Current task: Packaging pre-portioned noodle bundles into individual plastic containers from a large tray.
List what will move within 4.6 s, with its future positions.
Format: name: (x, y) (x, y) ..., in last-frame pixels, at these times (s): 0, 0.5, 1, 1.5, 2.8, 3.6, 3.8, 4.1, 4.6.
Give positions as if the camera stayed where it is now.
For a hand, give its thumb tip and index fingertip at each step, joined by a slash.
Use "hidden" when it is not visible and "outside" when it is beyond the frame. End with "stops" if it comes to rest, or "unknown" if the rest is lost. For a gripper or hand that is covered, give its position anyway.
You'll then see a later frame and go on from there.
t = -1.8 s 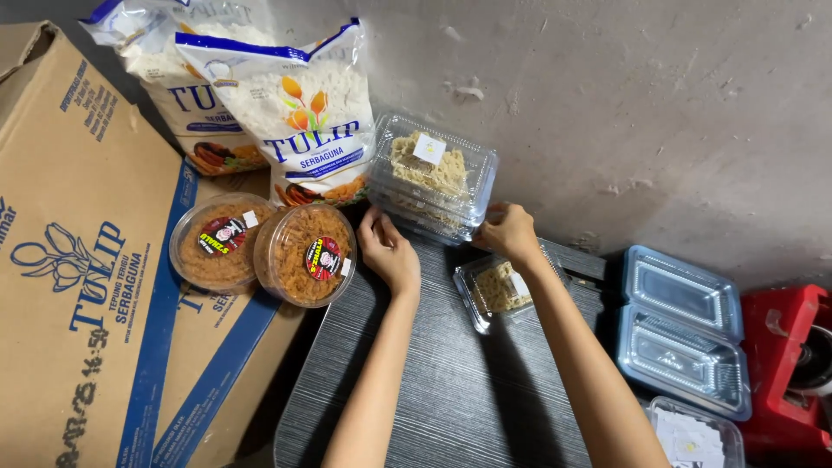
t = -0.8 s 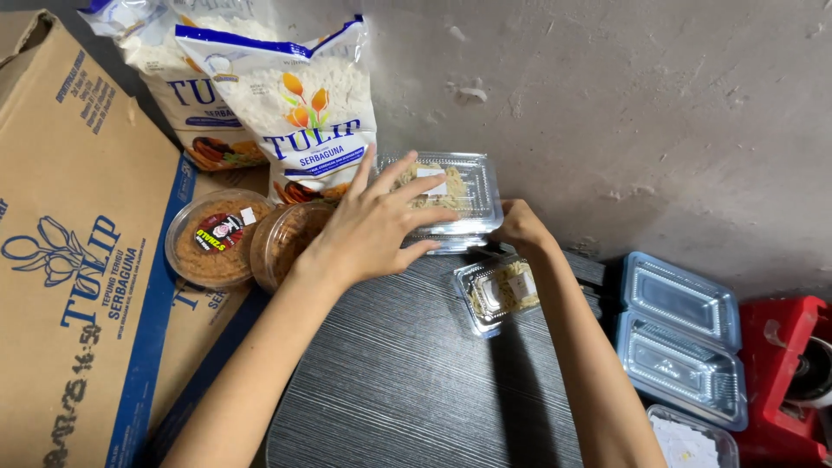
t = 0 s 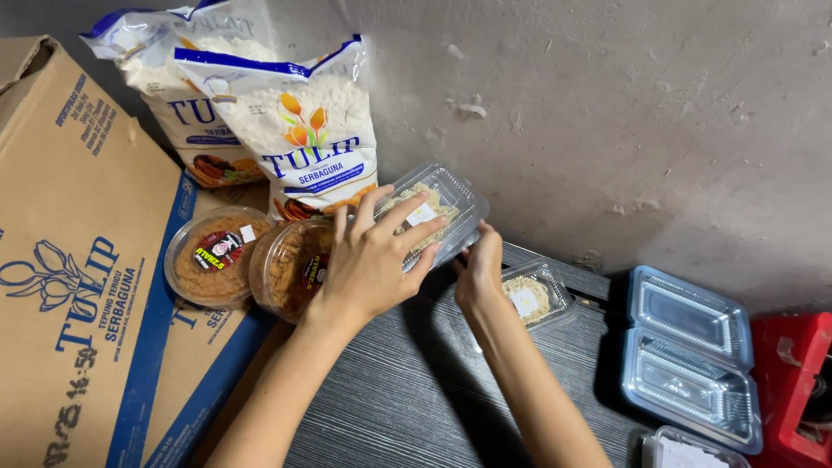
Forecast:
stack of clear noodle-filled containers: (426, 218) (410, 205) (421, 210) (425, 208) (415, 192) (396, 192) stops
left hand: (434, 247)/(442, 228) (430, 233)/(426, 201) (434, 242)/(435, 209) (435, 237)/(437, 204) (438, 217)/(414, 183) (346, 224)/(349, 180) (341, 230)/(354, 187) (336, 234)/(376, 204) (345, 227)/(372, 200)
right hand: (481, 209)/(479, 223) (428, 222)/(450, 224) (444, 207)/(435, 202) (423, 225)/(437, 214) (465, 209)/(468, 187) (422, 176)/(446, 147) (438, 176)/(451, 150) (448, 225)/(450, 205) (450, 231)/(449, 212)

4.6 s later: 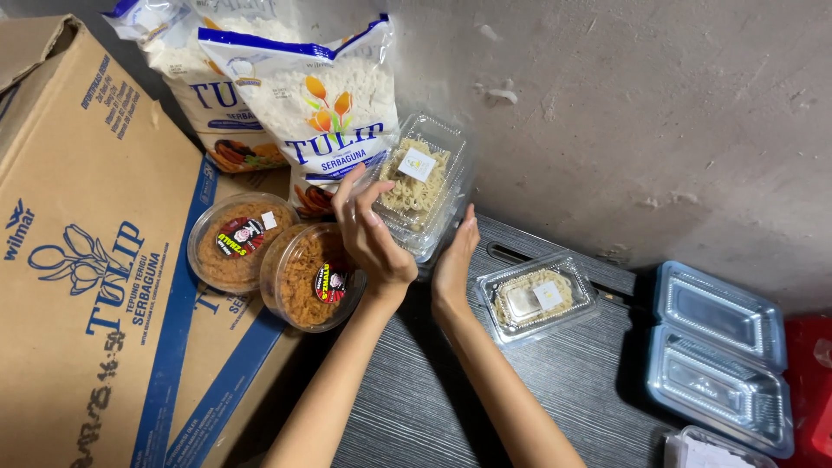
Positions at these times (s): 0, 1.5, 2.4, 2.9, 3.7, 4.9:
single labeled clear noodle container: (537, 296) (519, 283) (479, 248) (480, 249) (476, 260) (476, 260)
left hand: (368, 219)/(395, 191) (512, 363)/(518, 336) (450, 226)/(440, 202) (459, 226)/(450, 198) (441, 226)/(436, 202) (439, 250)/(426, 205)
right hand: (473, 223)/(471, 203) (526, 301)/(563, 283) (492, 256)/(514, 233) (498, 258)/(519, 236) (510, 303)/(529, 275) (527, 306)/(535, 286)

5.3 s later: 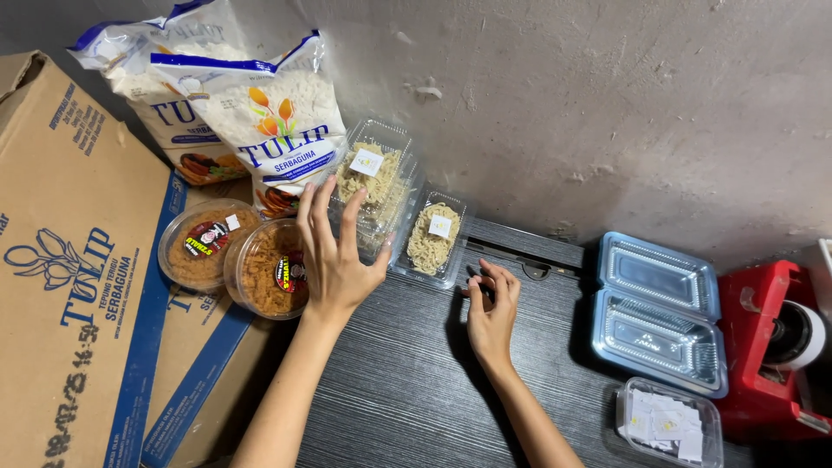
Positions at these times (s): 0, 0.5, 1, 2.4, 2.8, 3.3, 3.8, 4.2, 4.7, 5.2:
stack of clear noodle-filled containers: (372, 187) (372, 186) (367, 182) (379, 193) (373, 194) (380, 195) (380, 194) (380, 195) (391, 196) (407, 203)
single labeled clear noodle container: (433, 238) (433, 238) (433, 238) (433, 238) (433, 238) (432, 239) (481, 270) (501, 280) stops
left hand: (387, 234)/(365, 190) (404, 242)/(354, 187) (387, 240)/(337, 236) (386, 245)/(327, 235) (393, 252)/(327, 214) (402, 247)/(362, 208) (398, 243)/(362, 206) (399, 246)/(361, 208) (399, 247)/(360, 210) (373, 236)/(344, 192)
right hand: (476, 282)/(482, 262) (475, 279)/(490, 258) (365, 168)/(425, 153) (365, 161)/(421, 174) (356, 161)/(425, 171) (428, 224)/(481, 217) (483, 261)/(522, 250) (467, 218)/(478, 205) (421, 197)/(427, 196) (441, 234)/(437, 242)

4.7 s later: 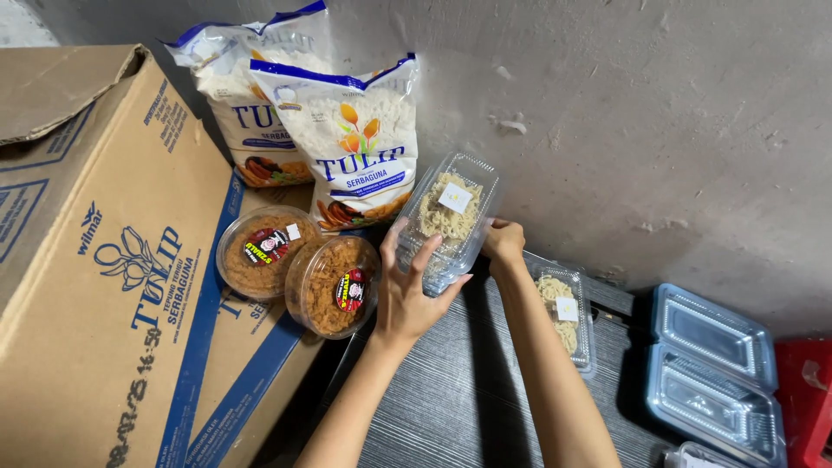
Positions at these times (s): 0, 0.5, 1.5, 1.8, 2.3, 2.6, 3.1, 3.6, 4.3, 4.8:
stack of clear noodle-filled containers: (447, 218) (468, 229) (495, 211) (487, 209) (479, 206) (477, 206) (482, 206) stops
single labeled clear noodle container: (560, 319) (560, 319) (560, 319) (560, 319) (560, 319) (560, 319) (562, 316) (539, 326) (510, 320) (440, 290)
left hand: (466, 277)/(441, 238) (456, 267)/(427, 218) (454, 198)/(460, 177) (550, 268)/(546, 213) (523, 237)/(517, 189) (526, 231)/(519, 191) (528, 242)/(524, 192) (503, 244)/(502, 201) (524, 366)/(504, 328) (469, 315)/(452, 292)
right hand: (473, 222)/(478, 221) (497, 264)/(488, 270) (500, 266)/(496, 268) (487, 266)/(484, 271) (482, 290)/(497, 293) (543, 240)/(539, 234) (539, 304)/(603, 272) (545, 360)/(547, 368) (552, 305)/(563, 307) (485, 285)/(492, 293)

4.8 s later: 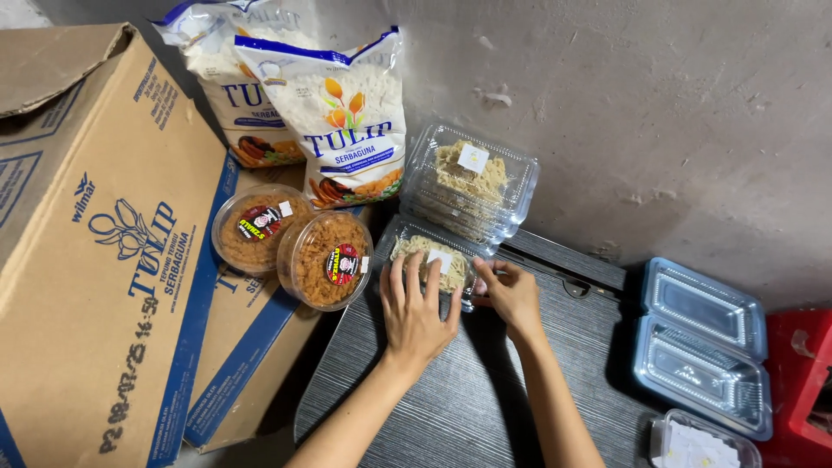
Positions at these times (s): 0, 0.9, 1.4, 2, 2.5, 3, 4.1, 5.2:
left hand: (456, 285)/(440, 264) (503, 331)/(498, 309) (630, 382)/(638, 365) (622, 367)/(636, 358) (635, 370)/(640, 359) (660, 386)/(649, 356) (656, 370)/(642, 354) (670, 389)/(658, 372)
right hand: (473, 258)/(482, 267) (543, 387)/(542, 389) (674, 389)/(674, 386) (670, 389)/(665, 382) (672, 390)/(669, 383) (675, 388)/(666, 382) (672, 382)/(666, 378) (702, 381)/(682, 371)

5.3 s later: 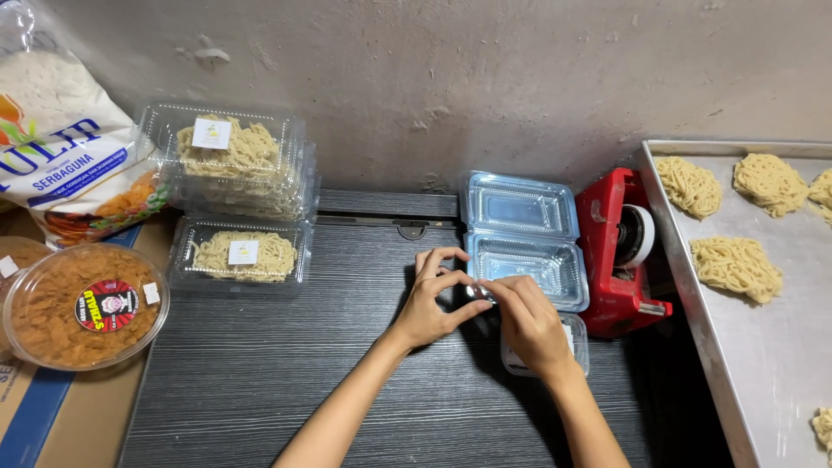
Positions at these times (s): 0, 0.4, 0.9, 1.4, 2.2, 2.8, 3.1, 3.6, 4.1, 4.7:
empty clear plastic clamshell: (521, 238) (522, 240) (446, 284) (418, 273) (493, 312) (434, 298) (422, 281) (395, 288) (379, 283) (411, 295)
left hand: (490, 307)/(474, 292) (482, 295)/(474, 291) (443, 416)/(439, 380) (436, 362)/(412, 356) (442, 355)/(429, 342) (422, 353)/(409, 323) (417, 349)/(437, 353) (300, 285)/(369, 250) (387, 418)/(388, 320) (434, 425)/(407, 355)
right hand: (495, 290)/(479, 285) (497, 287)/(490, 286) (450, 383)/(434, 362) (426, 360)/(420, 355) (433, 356)/(433, 358) (431, 449)/(451, 337) (456, 345)/(450, 322) (433, 357)/(405, 340) (393, 424)/(398, 346) (428, 391)/(433, 379)

